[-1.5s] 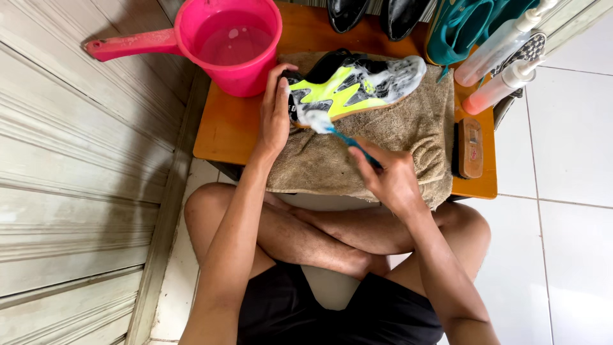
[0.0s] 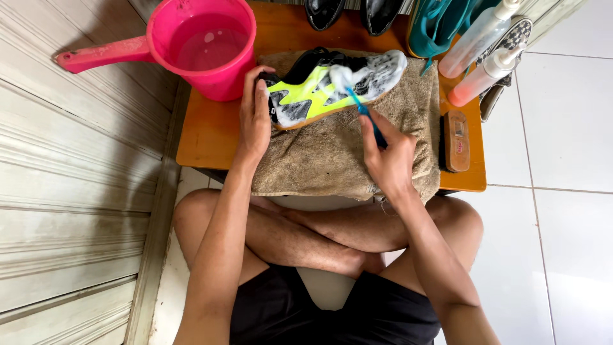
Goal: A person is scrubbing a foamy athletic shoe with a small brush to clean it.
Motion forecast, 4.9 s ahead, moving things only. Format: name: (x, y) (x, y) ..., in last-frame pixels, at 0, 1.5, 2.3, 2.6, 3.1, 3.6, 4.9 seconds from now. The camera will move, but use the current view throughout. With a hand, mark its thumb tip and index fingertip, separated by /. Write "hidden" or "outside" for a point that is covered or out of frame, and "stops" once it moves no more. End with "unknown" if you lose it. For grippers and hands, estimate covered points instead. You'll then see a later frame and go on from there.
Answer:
blue toothbrush: (363, 110) (395, 115) (412, 102) (414, 87) (394, 120) (398, 116) (358, 114)
right hand: (363, 121)/(364, 107) (391, 124)/(392, 122) (412, 107)/(411, 105) (408, 91)/(406, 91) (396, 127)/(395, 123) (400, 121)/(401, 119) (357, 125)/(353, 120)

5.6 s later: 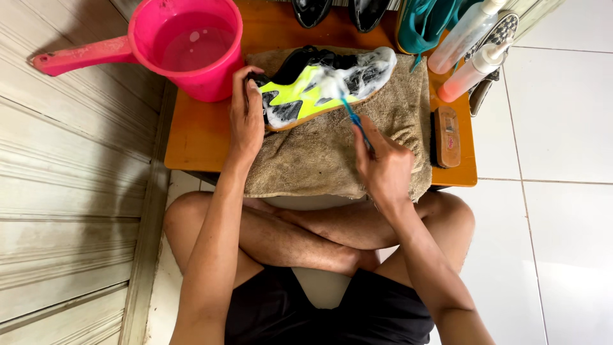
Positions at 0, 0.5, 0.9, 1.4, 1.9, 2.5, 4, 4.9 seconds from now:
blue toothbrush: (354, 118) (354, 113) (323, 128) (314, 136) (299, 111) (312, 136) (329, 135) (356, 117)
right hand: (355, 128)/(361, 120) (357, 124)/(349, 121) (325, 139)/(326, 131) (317, 148)/(321, 129) (301, 124)/(306, 110) (314, 146)/(315, 132) (333, 147)/(332, 134) (356, 129)/(352, 126)

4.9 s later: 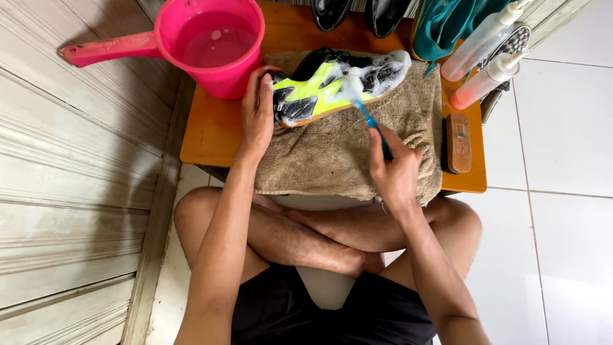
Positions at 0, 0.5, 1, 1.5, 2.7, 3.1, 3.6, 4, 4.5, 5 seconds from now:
blue toothbrush: (370, 120) (361, 113) (369, 127) (393, 120) (418, 123) (419, 103) (407, 116) (406, 115) (416, 110) (411, 111)
right hand: (370, 131)/(365, 129) (361, 124)/(358, 121) (372, 138)/(370, 134) (394, 128)/(391, 129) (424, 131)/(415, 135) (421, 108)/(417, 112) (409, 122)/(406, 123) (405, 120)/(404, 120) (418, 116)/(416, 115) (411, 113)/(409, 114)

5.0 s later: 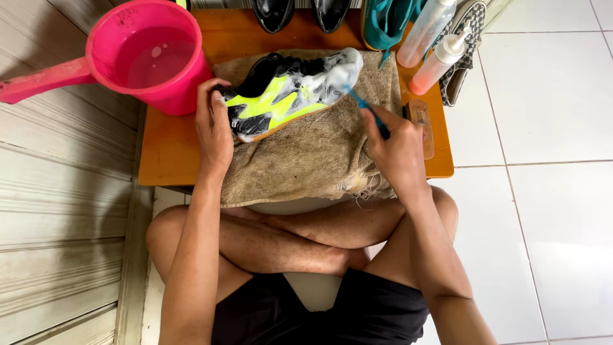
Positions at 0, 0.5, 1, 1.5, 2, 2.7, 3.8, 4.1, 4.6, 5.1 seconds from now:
blue toothbrush: (364, 105) (369, 102) (375, 81) (374, 76) (386, 74) (369, 102) (355, 116) (359, 114) (360, 116) (369, 103)
right hand: (364, 108)/(363, 108) (371, 106)/(371, 108) (378, 85)/(377, 88) (376, 83)/(373, 83) (390, 82)/(388, 83) (372, 109)/(369, 107) (358, 120)/(355, 121) (363, 119)/(363, 119) (362, 122)/(362, 117) (370, 108)/(369, 107)

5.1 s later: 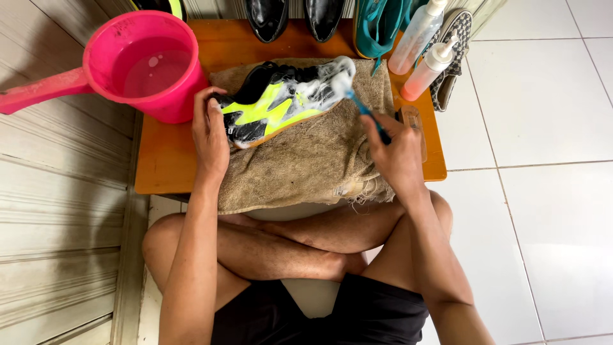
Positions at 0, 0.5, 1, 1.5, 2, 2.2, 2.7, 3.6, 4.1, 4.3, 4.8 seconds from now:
blue toothbrush: (364, 110) (349, 116) (375, 86) (359, 100) (358, 110) (366, 107) (358, 114) (345, 125) (340, 129) (342, 122) (321, 116)
right hand: (364, 115)/(364, 114) (349, 121)/(352, 122) (380, 93)/(378, 93) (363, 108)/(359, 107) (359, 116)/(360, 116) (366, 114)/(369, 113) (359, 119)/(359, 120) (343, 133)/(349, 128) (337, 138)/(342, 134) (342, 128)/(346, 127) (321, 126)/(322, 119)

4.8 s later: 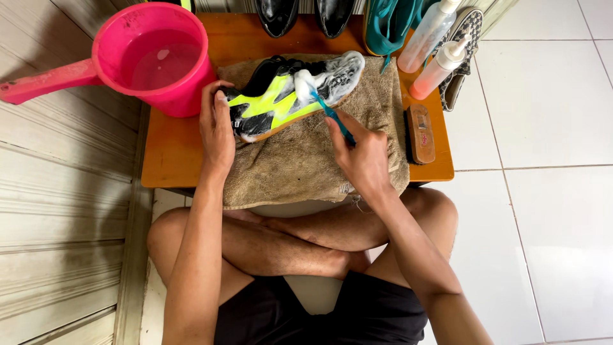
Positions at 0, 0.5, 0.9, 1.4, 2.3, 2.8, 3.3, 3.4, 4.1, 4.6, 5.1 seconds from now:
blue toothbrush: (329, 112) (331, 118) (348, 114) (326, 126) (316, 125) (325, 132) (306, 128) (305, 128) (311, 124) (303, 130) (298, 125)
right hand: (329, 122)/(331, 115) (333, 128)/(326, 126) (347, 124)/(348, 119) (327, 136)/(333, 127) (321, 133)/(305, 144) (331, 135)/(322, 151) (314, 139)/(313, 136) (314, 139)/(315, 138) (318, 137)/(314, 134) (304, 142)/(303, 137) (299, 138)/(296, 131)

